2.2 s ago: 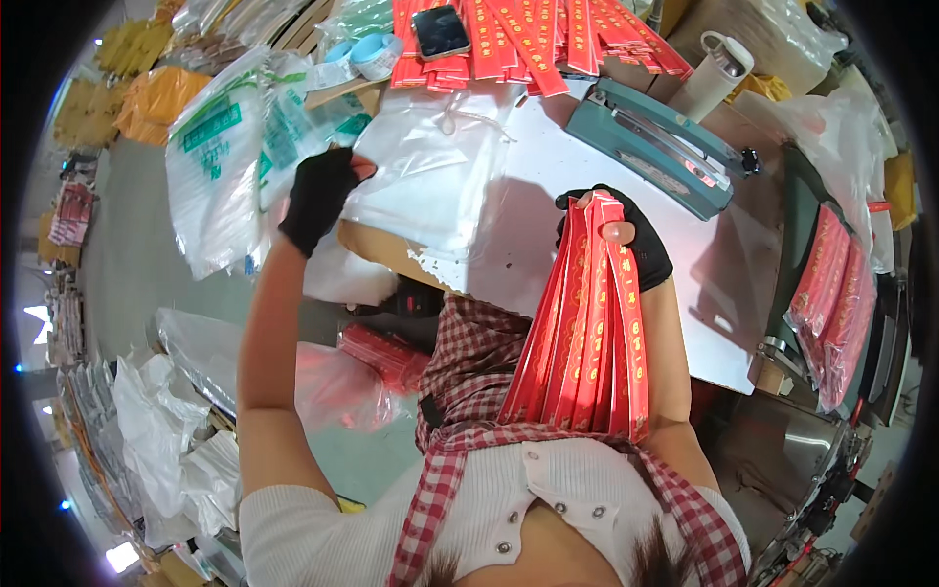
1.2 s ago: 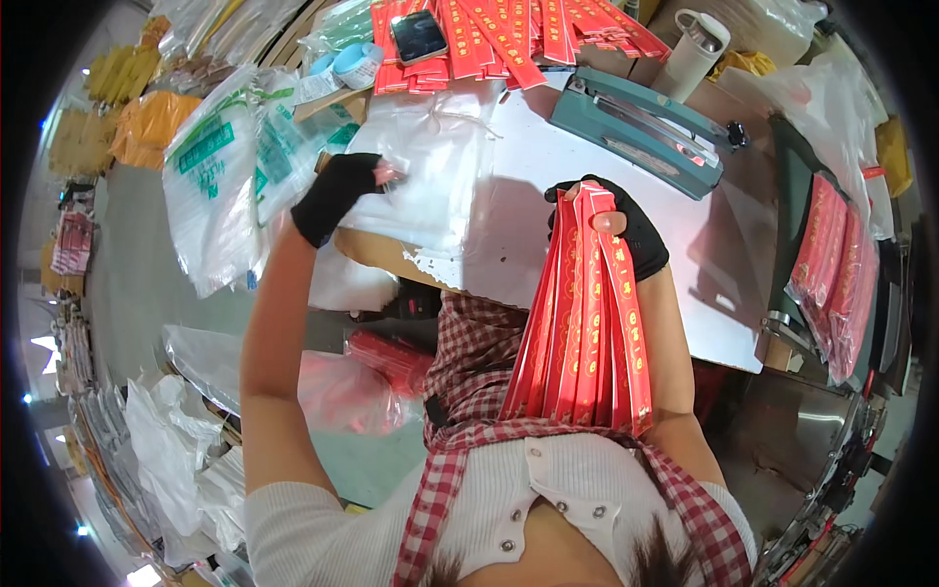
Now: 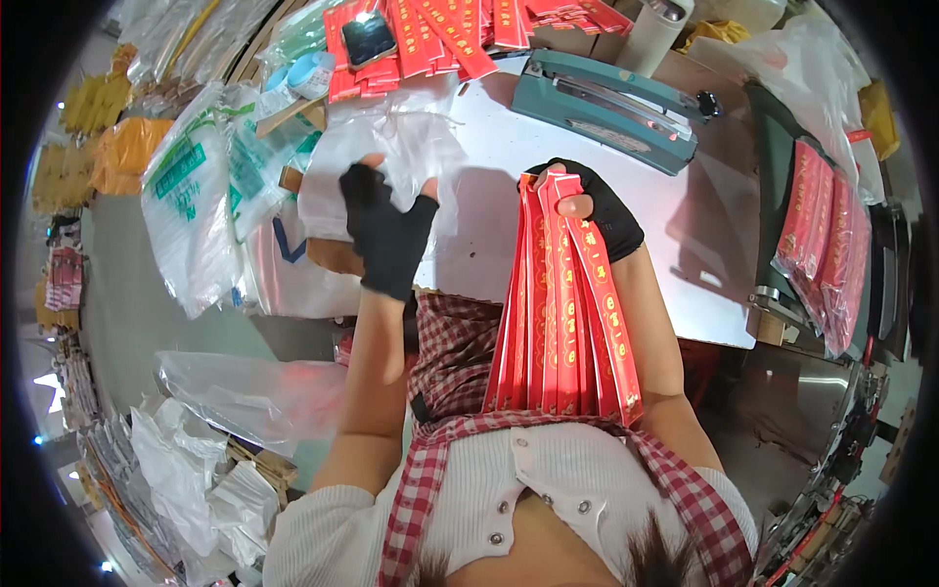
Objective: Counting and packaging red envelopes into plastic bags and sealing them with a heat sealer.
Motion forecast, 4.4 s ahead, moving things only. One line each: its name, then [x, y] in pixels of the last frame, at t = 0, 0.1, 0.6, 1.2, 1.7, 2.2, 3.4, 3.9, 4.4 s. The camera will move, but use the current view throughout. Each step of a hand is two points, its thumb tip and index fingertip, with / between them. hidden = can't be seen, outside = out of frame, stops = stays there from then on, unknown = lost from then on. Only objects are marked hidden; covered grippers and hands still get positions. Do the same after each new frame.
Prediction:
bundle of red envelopes: [565, 301] [565, 305] [547, 311] [531, 293] [496, 272] [500, 292] [572, 302] [596, 218] [579, 201]
clear plastic bag: [389, 176] [387, 175] [413, 172] [468, 191] [488, 244] [497, 283] [572, 282] [600, 204] [582, 192]
teal heat sealer: [607, 110] [607, 110] [607, 110] [607, 110] [607, 110] [607, 110] [607, 110] [590, 88] [604, 103]
left hand: [410, 178]/[388, 174] [404, 189]/[391, 188] [474, 186]/[469, 174] [543, 259]/[538, 251] [444, 307]/[437, 284] [448, 365]/[439, 355] [547, 313]/[549, 259] [605, 159]/[613, 157] [507, 166]/[534, 172]
right hand: [563, 205]/[541, 191] [563, 208]/[539, 192] [507, 206]/[475, 189] [542, 219]/[527, 211] [562, 306]/[573, 277] [600, 341]/[599, 328] [607, 168]/[618, 156] [662, 49]/[670, 39] [666, 133]/[693, 116]

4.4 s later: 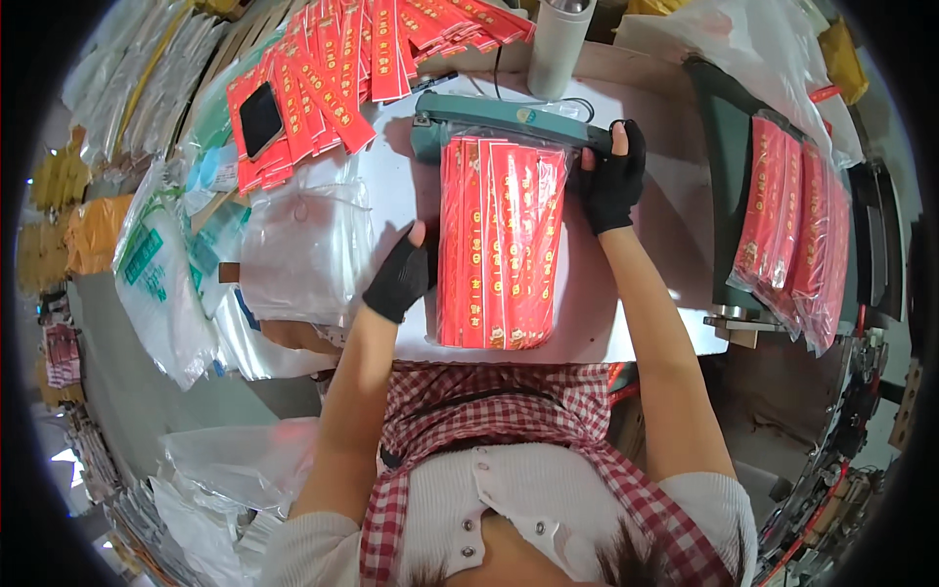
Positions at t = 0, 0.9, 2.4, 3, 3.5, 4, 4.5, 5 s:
bundle of red envelopes: [500, 242] [641, 282] [784, 227] stops
clear plastic bag: [502, 232] [643, 278] [784, 227] stops
large translucent plastic sack: [242, 462] [242, 462] [242, 462] [274, 477] [283, 437] [264, 368] stops
bundle of red envelopes: hidden hidden [332, 424] [329, 435] [352, 408] [346, 456] [421, 488] [435, 510]
crinkled clear plastic bag: hidden hidden [332, 424] [329, 435] [356, 404] [345, 451] [426, 483] [447, 507]
left hand: [419, 222]/[451, 218] [479, 374]/[494, 292] [420, 408]/[404, 397] [403, 418]/[395, 421] [366, 425]/[366, 424] [339, 423]/[334, 389] [422, 409]/[413, 402] [487, 452]/[517, 406]
right hand: [589, 145]/[617, 119] [647, 327]/[677, 256] [557, 309]/[559, 300] [552, 302]/[562, 305] [502, 305]/[512, 305] [365, 471]/[341, 442] [499, 404]/[490, 343] [537, 403]/[535, 347]

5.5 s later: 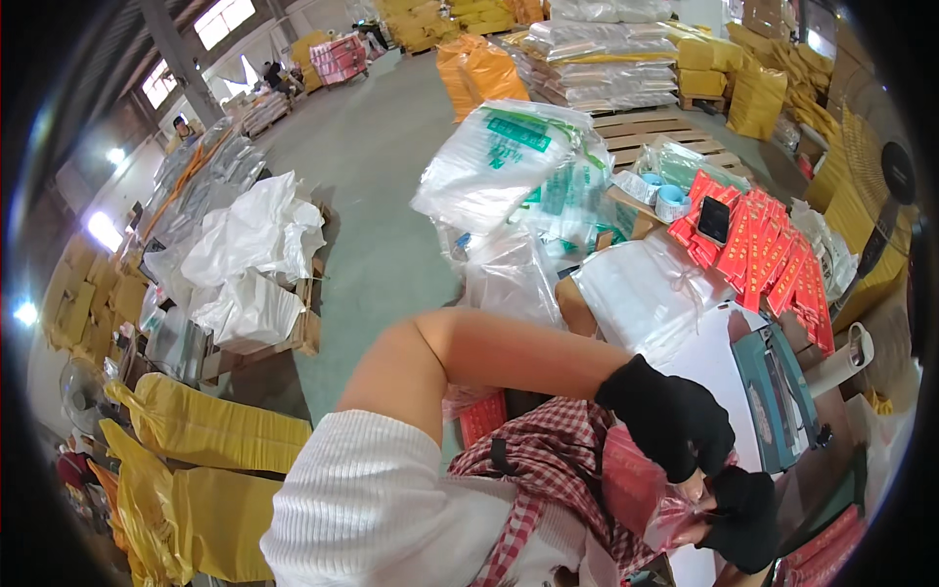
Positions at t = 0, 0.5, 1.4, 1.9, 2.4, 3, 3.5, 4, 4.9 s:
bundle of red envelopes: [646, 484] [660, 494] [658, 508] [663, 493] [686, 442] [739, 440] [688, 433] [690, 421] [768, 389]
crinkled clear plastic bag: [657, 496] [667, 505] [665, 511] [670, 496] [677, 449] [732, 451] [680, 439] [684, 425] [776, 380]
left hand: [673, 502]/[677, 473] [677, 495]/[682, 476] [673, 482]/[670, 469] [776, 506]/[780, 491] [589, 478]/[622, 447] [696, 402]/[716, 378] [622, 451]/[634, 419] [624, 451]/[637, 435] [788, 301]/[777, 315]
right hand: [695, 518]/[722, 503] [703, 545]/[716, 509] [774, 475]/[776, 471] [647, 509]/[671, 488] [640, 516]/[660, 502] [761, 489]/[762, 492] [759, 447]/[770, 437] [617, 511]/[640, 507] [797, 420]/[811, 420]

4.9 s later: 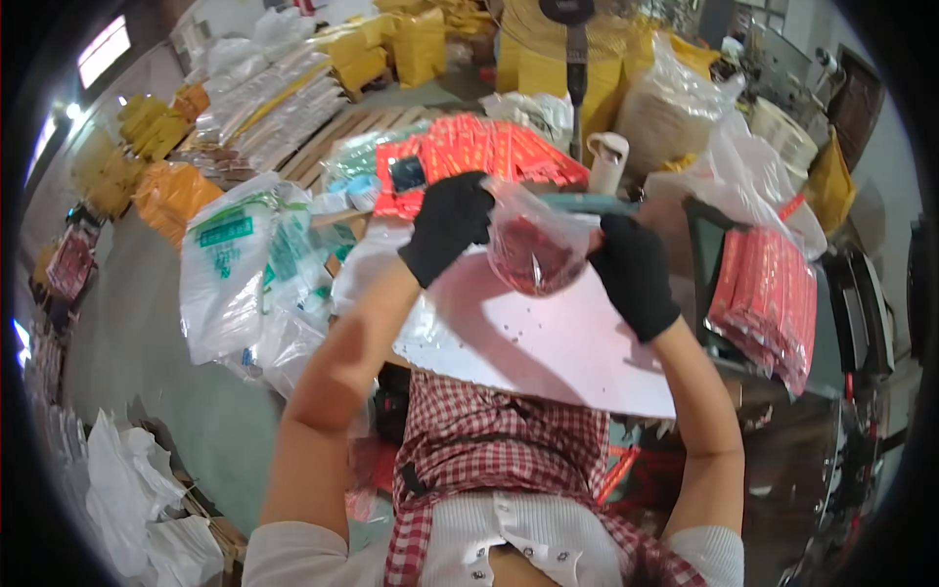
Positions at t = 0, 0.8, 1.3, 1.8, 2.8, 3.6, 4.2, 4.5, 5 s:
bundle of red envelopes: [537, 249] [533, 263] [499, 298] [531, 282] [507, 369] [511, 361] [519, 365] stops
crinkled clear plastic bag: [537, 238] [528, 245] [492, 334] [554, 298] [508, 393] [514, 381] [523, 386] stops
left hand: [491, 181]/[493, 197] [443, 315]/[485, 345] [471, 301]/[506, 282] [456, 316]/[516, 325] [507, 310]/[505, 291] [530, 287]/[525, 286] [528, 305]/[523, 302] [528, 305]/[525, 305] [553, 303]/[529, 298]
right hand: [588, 244]/[600, 232] [552, 236]/[546, 218] [535, 382]/[530, 363] [593, 360]/[588, 346] [531, 310]/[526, 306] [532, 283]/[523, 295] [540, 287]/[529, 294] [550, 287]/[540, 295] [557, 291]/[542, 296]

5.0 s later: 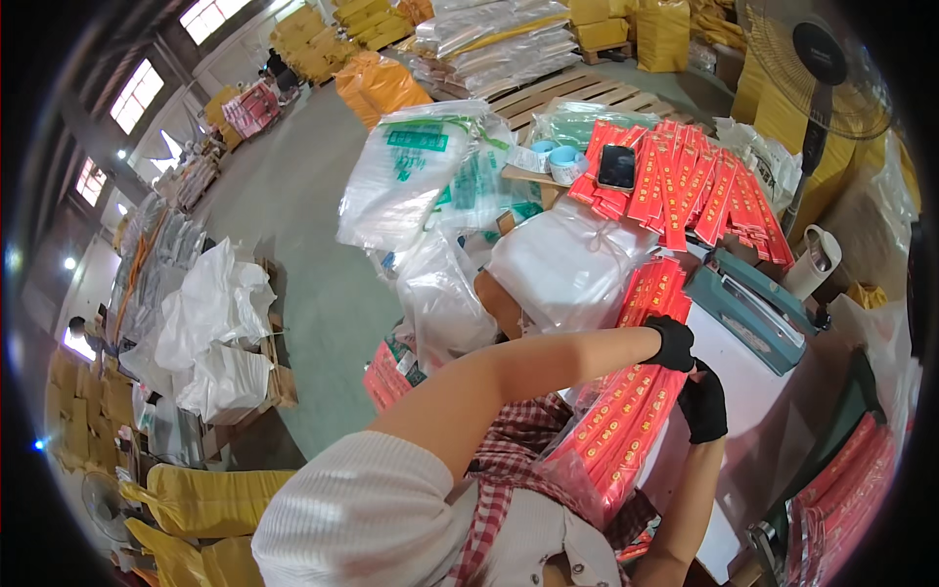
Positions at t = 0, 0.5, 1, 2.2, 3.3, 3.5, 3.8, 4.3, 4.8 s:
bundle of red envelopes: [624, 411] [623, 410] [626, 417] [625, 399] [630, 467] [641, 491] [614, 487] [662, 519] [659, 405]
crinkled clear plastic bag: [610, 437] [613, 440] [615, 443] [605, 423] [602, 492] [616, 520] [586, 521] [636, 538] [564, 524]
left hand: [689, 376]/[673, 355] [685, 365]/[677, 357] [664, 347]/[660, 334] [562, 425]/[563, 408] [561, 559]/[594, 531] [554, 565]/[579, 527] [695, 476]/[708, 467] [675, 410]/[681, 384] [586, 499]/[589, 508]
right hand: [701, 366]/[685, 362] [701, 348]/[687, 348] [694, 411]/[684, 417] [661, 367]/[673, 354] [581, 511]/[596, 493] [596, 530]/[616, 499] [557, 538]/[584, 509] [609, 556]/[627, 529] [539, 544]/[550, 520]

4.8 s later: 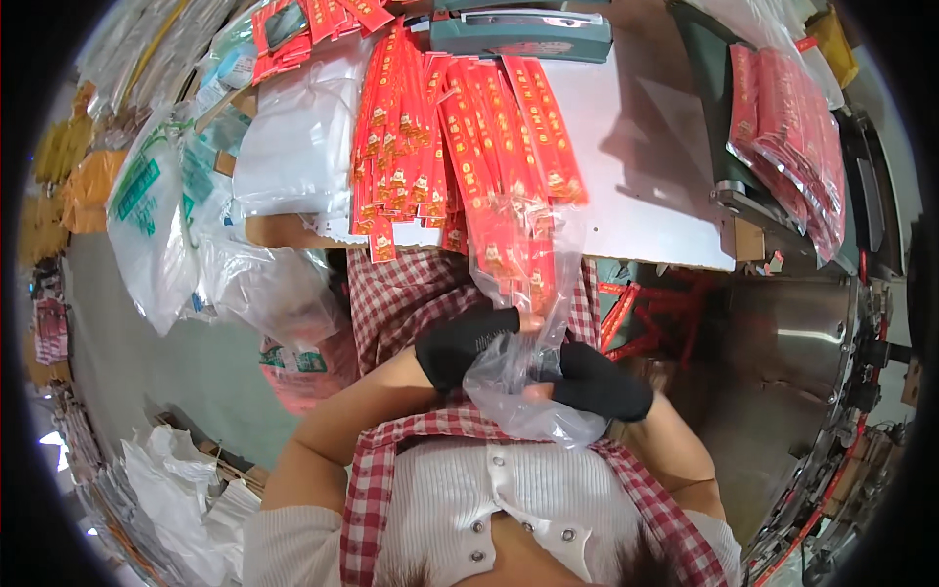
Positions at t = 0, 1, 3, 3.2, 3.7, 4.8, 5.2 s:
bundle of red envelopes: [502, 169] [480, 145] [474, 147] [476, 141] [468, 154] hidden hidden
crinkled clear plastic bag: [531, 352] [673, 162] hidden hidden hidden hidden hidden
long red envelope: hidden hidden [674, 130] [640, 126] [679, 160] stops
long red envelope: hidden hidden hidden hidden [553, 130] [613, 148] [617, 163]
long red envelope: hidden hidden hidden hidden [533, 194] [533, 194] [564, 181]
left hand: [524, 310]/[537, 315] [562, 270]/[578, 226] [502, 220]/[507, 179] [508, 213]/[510, 172] [524, 202]/[516, 166] unknown
right hand: [531, 393]/[515, 361] [662, 195]/[669, 159] [574, 151]/[603, 125] [572, 152]/[583, 130] [564, 182]/[566, 154] [596, 206]/[602, 168] [552, 220]/[556, 184]

